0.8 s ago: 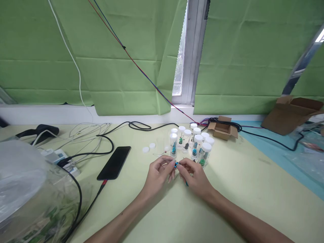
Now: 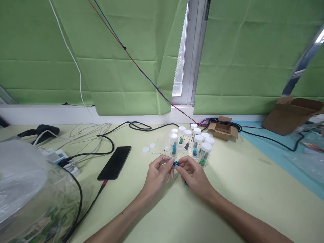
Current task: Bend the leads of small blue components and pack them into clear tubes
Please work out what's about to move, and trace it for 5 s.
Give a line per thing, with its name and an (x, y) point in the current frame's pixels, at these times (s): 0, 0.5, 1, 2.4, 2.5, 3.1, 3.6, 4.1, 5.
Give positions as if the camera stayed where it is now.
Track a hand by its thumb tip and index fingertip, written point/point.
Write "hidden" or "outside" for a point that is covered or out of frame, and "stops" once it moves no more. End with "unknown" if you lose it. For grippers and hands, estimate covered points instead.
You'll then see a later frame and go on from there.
blue component with metal leads: (176, 163) (177, 165) (176, 165) (176, 167) (176, 166) (182, 188) (182, 190) (177, 177) (175, 177)
left hand: (173, 160)/(174, 163) (177, 162)/(176, 165) (175, 161)/(175, 164) (176, 163)/(175, 165) (176, 162)/(175, 164) (185, 181)/(186, 187) (184, 183)/(189, 188) (158, 150)/(156, 150) (162, 154)/(159, 152)
right hand: (177, 167)/(178, 166) (180, 162)/(180, 176) (176, 167)/(177, 170) (178, 164)/(179, 173) (177, 164)/(179, 172) (182, 160)/(176, 165) (180, 164)/(182, 173) (182, 163)/(183, 171) (181, 161)/(179, 169)

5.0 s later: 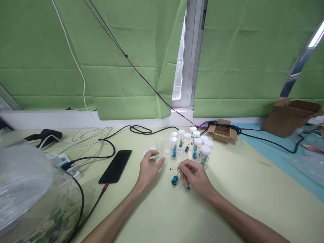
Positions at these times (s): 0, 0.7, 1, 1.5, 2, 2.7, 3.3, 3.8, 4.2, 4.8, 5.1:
blue component with metal leads: (175, 180) (183, 160) (181, 162) (176, 163) (173, 164) (171, 165) (171, 167) (170, 167) (169, 166) stops
clear plastic tube: (160, 153) (168, 161) (169, 162) (170, 164) stops
left hand: (163, 157)/(160, 155) (159, 169)/(163, 166) (162, 171)/(165, 170) (162, 171)/(166, 168) (163, 170)/(167, 167) (163, 170)/(167, 167) stops
right hand: (180, 164)/(179, 172) (198, 154)/(194, 159) (196, 154)/(193, 160) (191, 155)/(191, 164) (187, 158)/(190, 165) (186, 159)/(190, 169) (184, 160)/(189, 168) (183, 162)/(188, 170) (186, 158)/(187, 166) (186, 160)/(176, 158) (185, 160)/(175, 158)

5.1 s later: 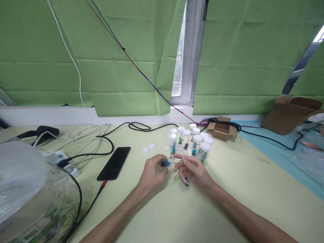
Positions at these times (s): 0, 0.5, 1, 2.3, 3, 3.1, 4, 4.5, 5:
blue component with metal leads: (166, 163) (165, 165) (163, 166) (161, 159) (162, 162) (165, 164) (168, 167) (170, 168) (175, 168)
clear plastic tube: (169, 163) (169, 164) (168, 164) (159, 155) (161, 159) (164, 159) (167, 162) (169, 163) (172, 164)
white round cap: (145, 150) (145, 150) (145, 150) (145, 150) (145, 150) (145, 150) (146, 151) (153, 150) (156, 153)
left hand: (163, 167)/(168, 164) (164, 168)/(168, 165) (164, 169)/(169, 166) (166, 162)/(163, 160) (167, 167)/(168, 161) (168, 171)/(170, 158) (148, 155)/(151, 152) (158, 147)/(160, 147) (155, 146)/(160, 153)
right hand: (184, 158)/(174, 155) (183, 160)/(175, 159) (181, 162)/(177, 163) (178, 164)/(176, 164) (178, 166)/(174, 160) (177, 167)/(175, 156) (168, 176)/(169, 154) (169, 174)/(168, 159) (173, 173)/(168, 157)

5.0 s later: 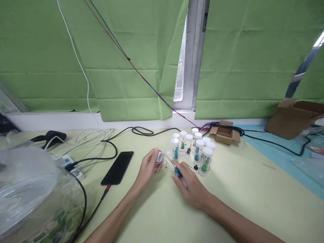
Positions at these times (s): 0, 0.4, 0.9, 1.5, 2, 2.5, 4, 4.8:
left hand: (158, 150)/(163, 158) (161, 152)/(163, 159) (162, 154)/(165, 162) (163, 156)/(164, 164) (163, 156)/(164, 166) (170, 161)/(167, 149) stops

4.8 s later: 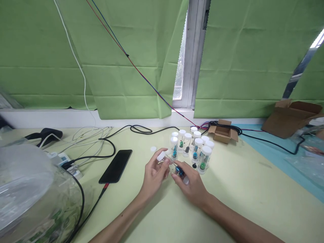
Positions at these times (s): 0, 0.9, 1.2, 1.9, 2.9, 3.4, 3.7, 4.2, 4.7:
blue component with metal leads: (179, 171) (162, 158) (162, 159) (177, 172) (186, 163) (191, 168) (191, 168) (192, 168) (190, 171)
clear plastic tube: (174, 168) (160, 156) (161, 157) (173, 170) (181, 161) (188, 165) (188, 165) (189, 165) (187, 169)
white round cap: (161, 157) (155, 147) (156, 148) (156, 160) hidden hidden hidden (157, 161) (158, 162)
thin metal pin: hidden (178, 179) (178, 179) (178, 179) (178, 179) (179, 177) (175, 171) (170, 155) (173, 160)
left hand: (169, 159)/(167, 150) (161, 153)/(157, 144) (162, 153)/(158, 144) (162, 154)/(162, 163) (165, 156)/(168, 165) (175, 177)/(176, 181) (165, 175)/(170, 179) (167, 156)/(167, 159) (169, 157)/(169, 161)
right hand: (174, 175)/(172, 162) (180, 167)/(177, 159) (180, 167)/(177, 160) (174, 178)/(169, 168) (183, 168)/(181, 158) (188, 171)/(187, 162) (188, 172)/(187, 163) (188, 172)/(186, 163) (186, 175)/(183, 165)

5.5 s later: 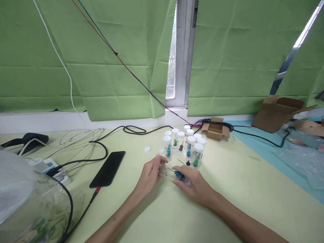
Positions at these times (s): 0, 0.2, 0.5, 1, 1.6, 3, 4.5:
clear plastic tube: (175, 173) (175, 175) (174, 175) (174, 177) (173, 173) (171, 175) (176, 152)
white round cap: (160, 169) (161, 170) (161, 170) (162, 173) (157, 167) (156, 168) (177, 142)
left hand: (161, 156)/(169, 163) (161, 156)/(168, 166) (163, 158)/(166, 171) (166, 160)/(166, 175) (171, 164)/(167, 167) (166, 163)/(164, 170) (163, 163)/(164, 166)
right hand: (176, 182)/(172, 170) (176, 183)/(171, 171) (176, 184)/(171, 171) (176, 185)/(170, 172) (175, 182)/(171, 169) (173, 186)/(169, 171) (175, 151)/(174, 142)

